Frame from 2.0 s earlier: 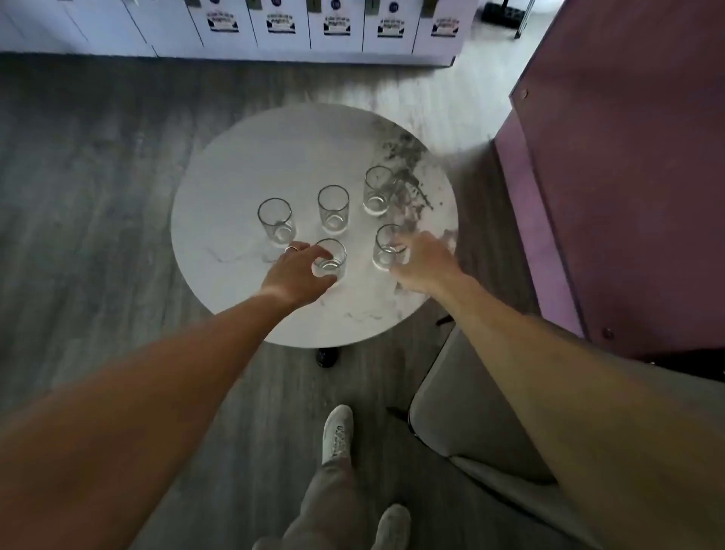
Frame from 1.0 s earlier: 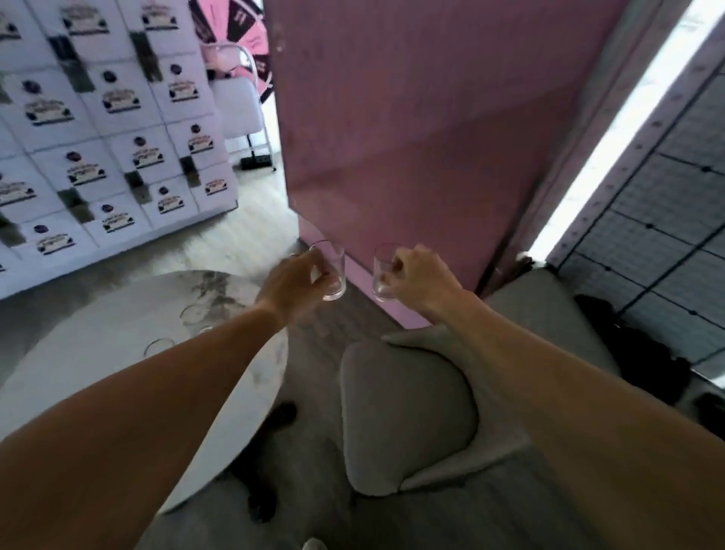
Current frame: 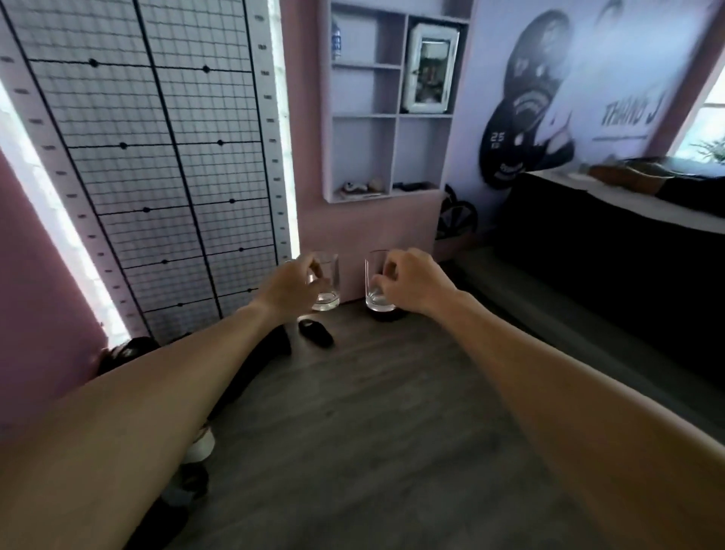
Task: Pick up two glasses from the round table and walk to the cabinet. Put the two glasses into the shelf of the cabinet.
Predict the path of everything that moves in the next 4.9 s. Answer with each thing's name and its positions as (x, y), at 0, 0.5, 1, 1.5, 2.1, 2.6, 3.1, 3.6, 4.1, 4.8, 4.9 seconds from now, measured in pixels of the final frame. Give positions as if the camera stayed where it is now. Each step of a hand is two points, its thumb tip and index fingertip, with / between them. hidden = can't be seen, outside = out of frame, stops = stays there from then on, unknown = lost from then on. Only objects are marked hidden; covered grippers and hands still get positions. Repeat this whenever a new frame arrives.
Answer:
clear drinking glass: (324, 281) (355, 191) (372, 151) (369, 118) (349, 94) (341, 101) (339, 100) (337, 99) (336, 97) hidden hidden
clear drinking glass: (381, 280) (391, 192) (398, 151) (392, 121) (364, 96) (353, 101) (345, 101) (340, 101) (344, 98) hidden hidden
left hand: (328, 281)/(320, 278) (358, 192)/(352, 190) (373, 151)/(367, 150) (370, 117)/(364, 117) (350, 93)/(346, 92) (342, 102)/(336, 98) (333, 101)/(329, 91) (330, 101)/(328, 90) (339, 111)/(334, 105) (301, 161)/(290, 159) (300, 170)/(288, 170)
right hand: (375, 277)/(386, 280) (389, 189)/(396, 192) (397, 149)/(401, 152) (391, 117)/(395, 120) (363, 93)/(366, 95) (351, 99)/(354, 100) (344, 99)/(345, 95) (344, 101)/(342, 93) (343, 106)/(340, 105) (304, 146)/(301, 146) (299, 154)/(296, 155)

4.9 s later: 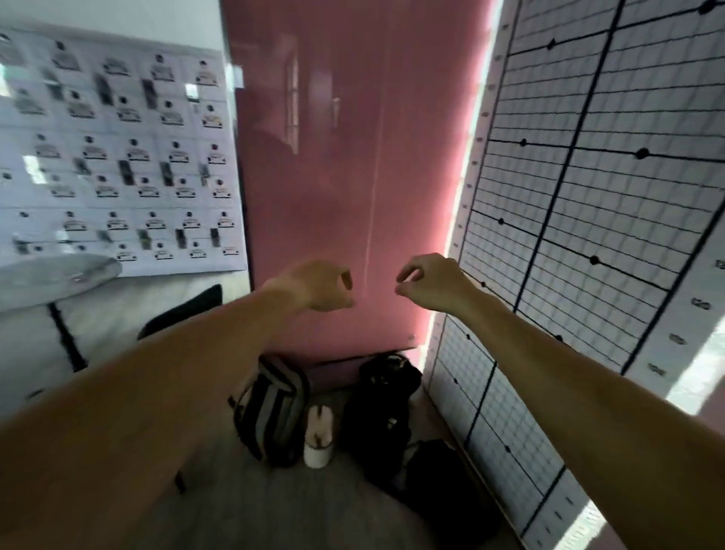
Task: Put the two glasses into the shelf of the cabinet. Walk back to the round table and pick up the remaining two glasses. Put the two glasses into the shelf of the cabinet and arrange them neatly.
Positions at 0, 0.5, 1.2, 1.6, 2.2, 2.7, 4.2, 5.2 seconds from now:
clear drinking glass: hidden hidden (11, 274) (11, 274) (11, 274) (11, 274) (8, 258) (96, 197)
clear drinking glass: hidden hidden (44, 268) (44, 268) (44, 268) (44, 268) (37, 254) (102, 201)
left hand: (341, 303)/(335, 292) (58, 300)/(48, 293) outside outside outside outside (10, 259)/(5, 259) (96, 202)/(95, 198)
right hand: (384, 288)/(382, 286) (109, 277)/(109, 272) (17, 252)/(17, 251) outside outside (5, 220)/(6, 220) (35, 257)/(39, 256) (96, 205)/(101, 207)

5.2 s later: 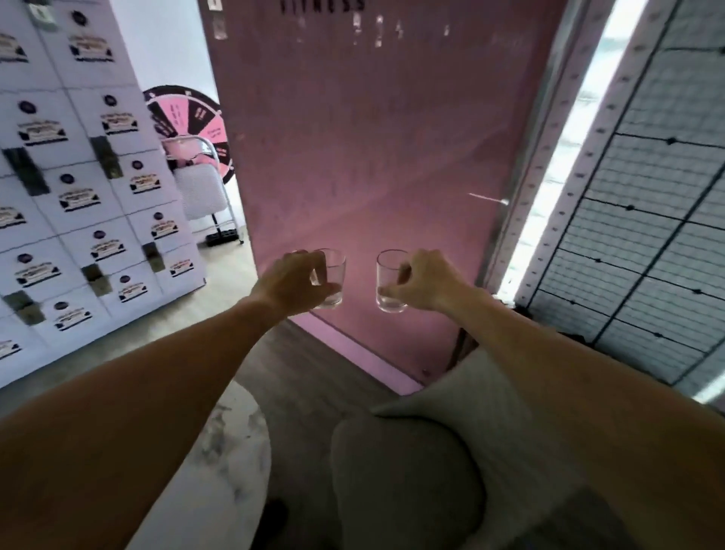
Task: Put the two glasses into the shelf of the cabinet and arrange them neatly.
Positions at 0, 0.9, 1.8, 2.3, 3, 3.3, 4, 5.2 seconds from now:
clear drinking glass: (328, 278) outside outside outside outside outside outside outside
clear drinking glass: (392, 280) outside outside outside outside outside outside outside
left hand: (348, 289)/(334, 282) outside outside outside outside outside outside outside
right hand: (392, 294)/(411, 295) outside outside outside outside outside outside outside

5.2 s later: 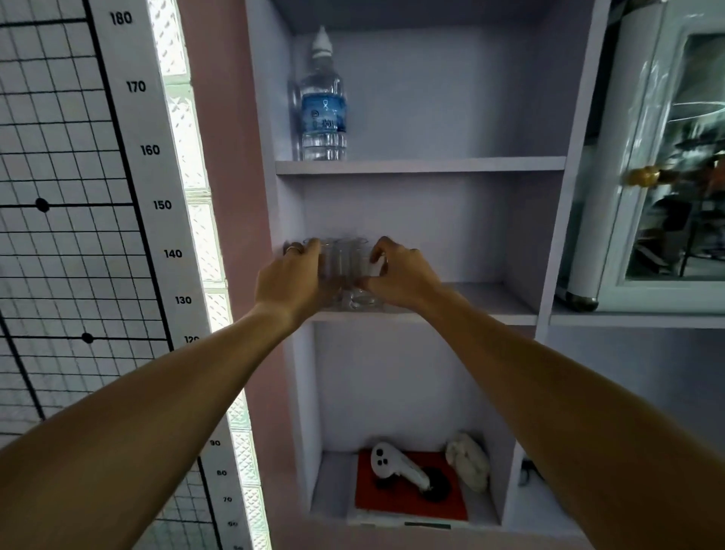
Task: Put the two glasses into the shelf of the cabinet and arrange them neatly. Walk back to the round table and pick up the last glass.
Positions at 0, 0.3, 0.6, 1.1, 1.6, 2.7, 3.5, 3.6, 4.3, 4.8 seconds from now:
clear drinking glass: (361, 277) (355, 276) (351, 273) (347, 271) (348, 273) hidden hidden hidden hidden hidden
left hand: (347, 277)/(320, 255) (334, 275)/(317, 253) (332, 276)/(316, 252) (315, 273)/(314, 249) (323, 282)/(315, 245) unknown
right hand: (357, 282)/(373, 259) (348, 278)/(376, 249) (345, 274)/(366, 248) stops

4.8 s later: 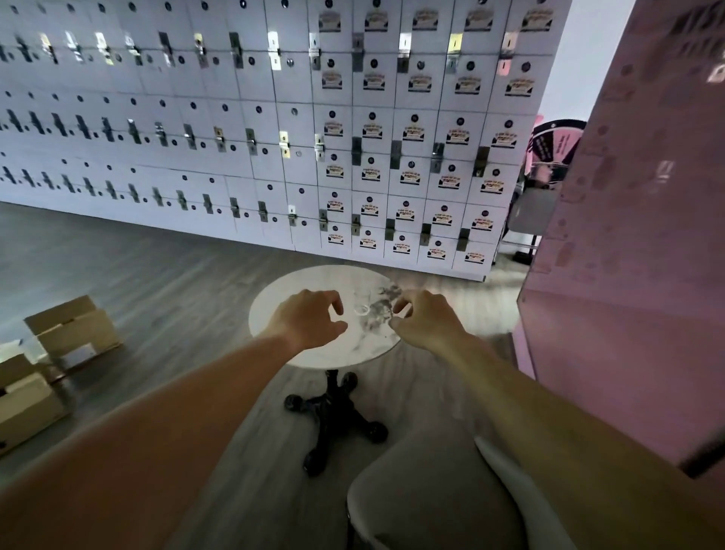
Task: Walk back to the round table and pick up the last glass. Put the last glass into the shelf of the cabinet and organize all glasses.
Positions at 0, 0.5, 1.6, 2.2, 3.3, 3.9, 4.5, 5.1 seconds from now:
clear drinking glass: (361, 314) (361, 314) (368, 323) (379, 319) outside hidden hidden hidden
left hand: (344, 322)/(340, 313) (345, 280)/(342, 275) (350, 306)/(350, 296) (369, 297)/(369, 289) outside unknown
right hand: (391, 317)/(393, 311) (386, 272)/(384, 269) (365, 298)/(364, 295) (371, 284)/(373, 285) outside unknown

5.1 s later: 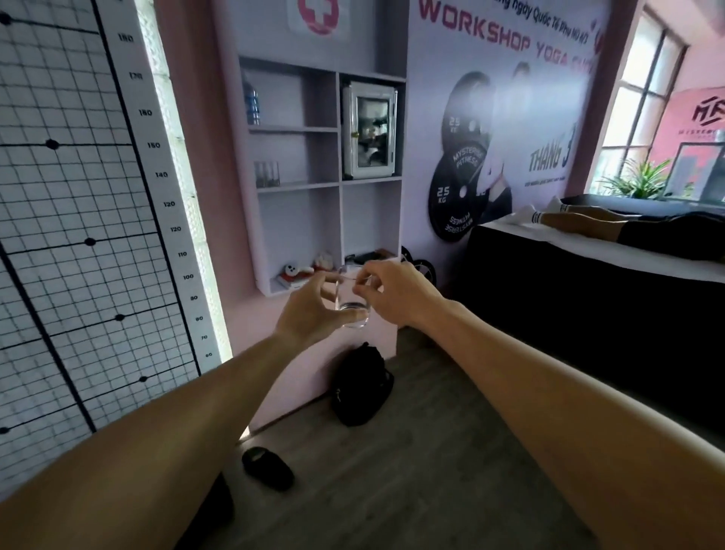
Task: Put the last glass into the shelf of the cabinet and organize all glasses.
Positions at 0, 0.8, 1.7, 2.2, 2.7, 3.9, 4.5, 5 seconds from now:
clear drinking glass: (352, 297) (366, 241) (317, 178) (308, 166) (301, 168) (285, 167) stops
left hand: (369, 313)/(345, 282) (376, 250)/(359, 241) (324, 185)/(309, 174) (313, 173)/(296, 165) (307, 174)/(290, 168) (291, 175)/(286, 174) (279, 175)/(274, 175) (300, 171)/(290, 170)
right hand: (354, 286)/(358, 285) (368, 238)/(368, 238) (320, 175)/(319, 175) (309, 165)/(308, 166) (302, 167)/(300, 166) (293, 170)/(287, 163) (278, 168)/(274, 163) (296, 168)/(296, 165)

